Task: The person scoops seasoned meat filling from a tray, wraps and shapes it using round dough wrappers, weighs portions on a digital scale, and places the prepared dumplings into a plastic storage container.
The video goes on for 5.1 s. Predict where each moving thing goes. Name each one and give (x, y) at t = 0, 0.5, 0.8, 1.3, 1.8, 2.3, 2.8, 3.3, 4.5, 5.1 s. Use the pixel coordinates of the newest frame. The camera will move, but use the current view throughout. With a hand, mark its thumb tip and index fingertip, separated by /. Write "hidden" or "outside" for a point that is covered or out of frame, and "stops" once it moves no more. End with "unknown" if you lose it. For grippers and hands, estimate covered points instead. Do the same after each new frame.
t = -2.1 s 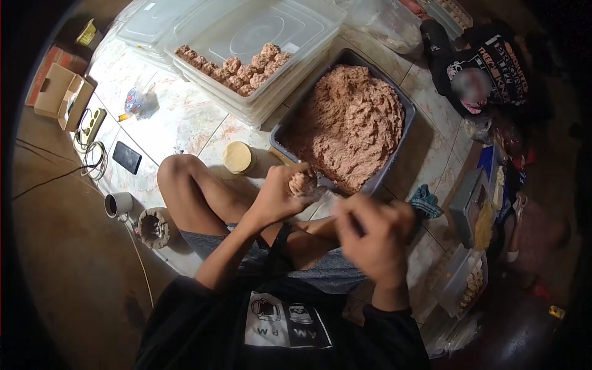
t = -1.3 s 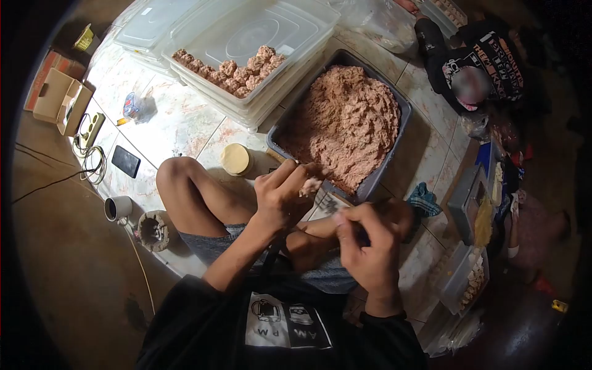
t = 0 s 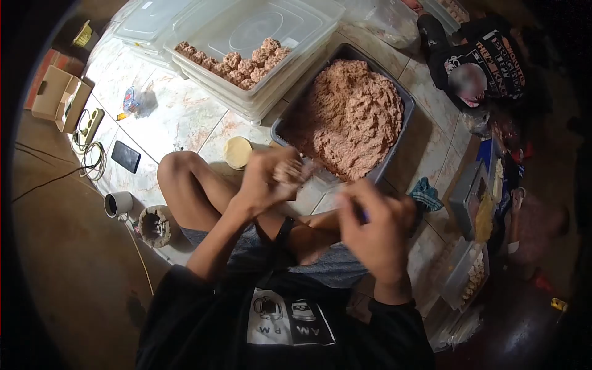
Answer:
blue-handled metal fork: (340, 189) (354, 171) (351, 144) (337, 139) (326, 126) (333, 146) (325, 144) (355, 175) (330, 188) (387, 166)
round dough wrapper dumpling: hidden hidden hidden hidden (236, 146) (201, 161) (244, 147) (293, 156) (285, 169) (314, 171)
left hand: (312, 170)/(300, 161) (295, 177)/(292, 164) (293, 178)/(288, 161) (262, 162)/(251, 152) (242, 151)/(240, 154) (180, 151)/(202, 140) (224, 131)/(246, 127) (260, 135)/(299, 138) (251, 145)/(298, 150) (336, 188)/(335, 173)
right hand: (343, 196)/(348, 198) (356, 170)/(359, 169) (340, 144)/(338, 145) (318, 142)/(316, 141) (307, 129)/(309, 124) (305, 145)/(309, 141) (318, 149)/(328, 146) (353, 181)/(358, 182) (319, 193)/(329, 185) (370, 163)/(366, 163)

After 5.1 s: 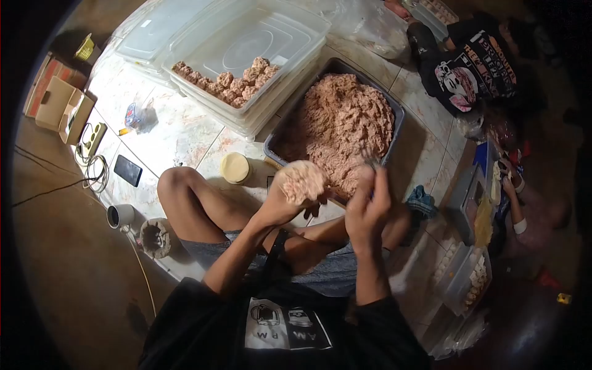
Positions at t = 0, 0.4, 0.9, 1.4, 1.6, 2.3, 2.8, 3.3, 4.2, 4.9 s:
blue-handled metal fork: (371, 174) (340, 211) (338, 202) (337, 207) (348, 211) (324, 218) (331, 208) (354, 161) (331, 209) (325, 209)
round dough wrapper dumpling: (302, 182) (312, 200) (294, 174) (301, 199) (298, 201) (297, 192) (308, 192) (279, 183) (300, 193) (301, 195)
left hand: (323, 198)/(322, 184) (318, 206)/(316, 181) (323, 190)/(304, 159) (303, 207)/(304, 185) (306, 217)/(309, 189) (323, 211)/(305, 189) (307, 199)/(304, 191) (308, 192)/(292, 185) (305, 198)/(298, 187) (302, 206)/(299, 192)
right hand: (354, 172)/(351, 173) (324, 213)/(317, 208) (348, 204)/(345, 199) (332, 211)/(334, 212) (346, 214)/(347, 219) (321, 222)/(320, 222) (334, 208)/(341, 220) (355, 157)/(356, 162) (330, 214)/(340, 220) (326, 212)/(335, 220)

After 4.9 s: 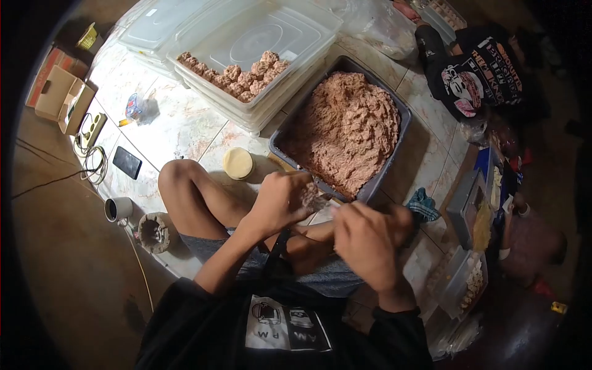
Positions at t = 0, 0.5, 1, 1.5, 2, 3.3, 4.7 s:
blue-handled metal fork: (333, 210) (374, 173) (349, 183) (329, 219) (366, 169) (350, 178) (350, 178)
meat-filled dumpling: hidden hidden hidden hidden (277, 183) (237, 61) (246, 62)
round dough wrapper dumpling: (308, 194) (279, 168) (283, 193) (305, 211) (253, 146) (234, 179) (269, 175)
left hand: (309, 206)/(306, 191) (307, 180)/(298, 179) (304, 202)/(292, 197) (312, 216)/(305, 202) (281, 149)/(267, 153) (255, 179)/(239, 176) (280, 172)/(276, 166)
right hand: (334, 214)/(343, 222) (376, 183)/(374, 185) (349, 181)/(350, 185) (335, 220)/(342, 221) (364, 171)/(365, 178) (217, 55)/(239, 59) (315, 204)/(320, 193)

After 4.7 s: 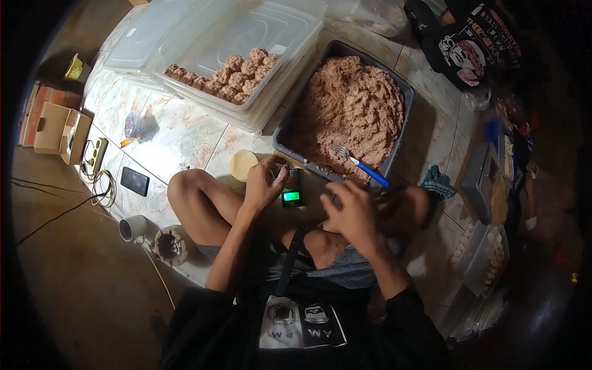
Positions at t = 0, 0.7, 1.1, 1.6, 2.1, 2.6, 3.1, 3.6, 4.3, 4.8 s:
blue-handled metal fork: (361, 166) (357, 156) (325, 139) (325, 144) (317, 145) (332, 198) (344, 185) (361, 151) (336, 155) (336, 155)
round dough wrapper dumpling: (277, 173) (280, 177) (282, 180) (282, 174) (275, 181) (288, 183) (271, 164) (251, 157) (328, 120) (245, 53)
left hand: (287, 169)/(283, 163) (294, 189)/(287, 159) (288, 185)/(285, 165) (297, 177)/(287, 170) (300, 185)/(286, 180) (302, 191)/(296, 182) (291, 170)/(277, 161) (274, 161)/(263, 153) (244, 142)/(241, 132) (217, 136)/(223, 141)
right hand: (327, 198)/(331, 185) (360, 157)/(360, 154) (326, 138)/(322, 135) (313, 127)/(311, 127) (324, 149)/(323, 144) (345, 204)/(340, 192) (355, 187)/(349, 178) (364, 161)/(361, 154) (300, 124)/(288, 95) (203, 45)/(236, 49)

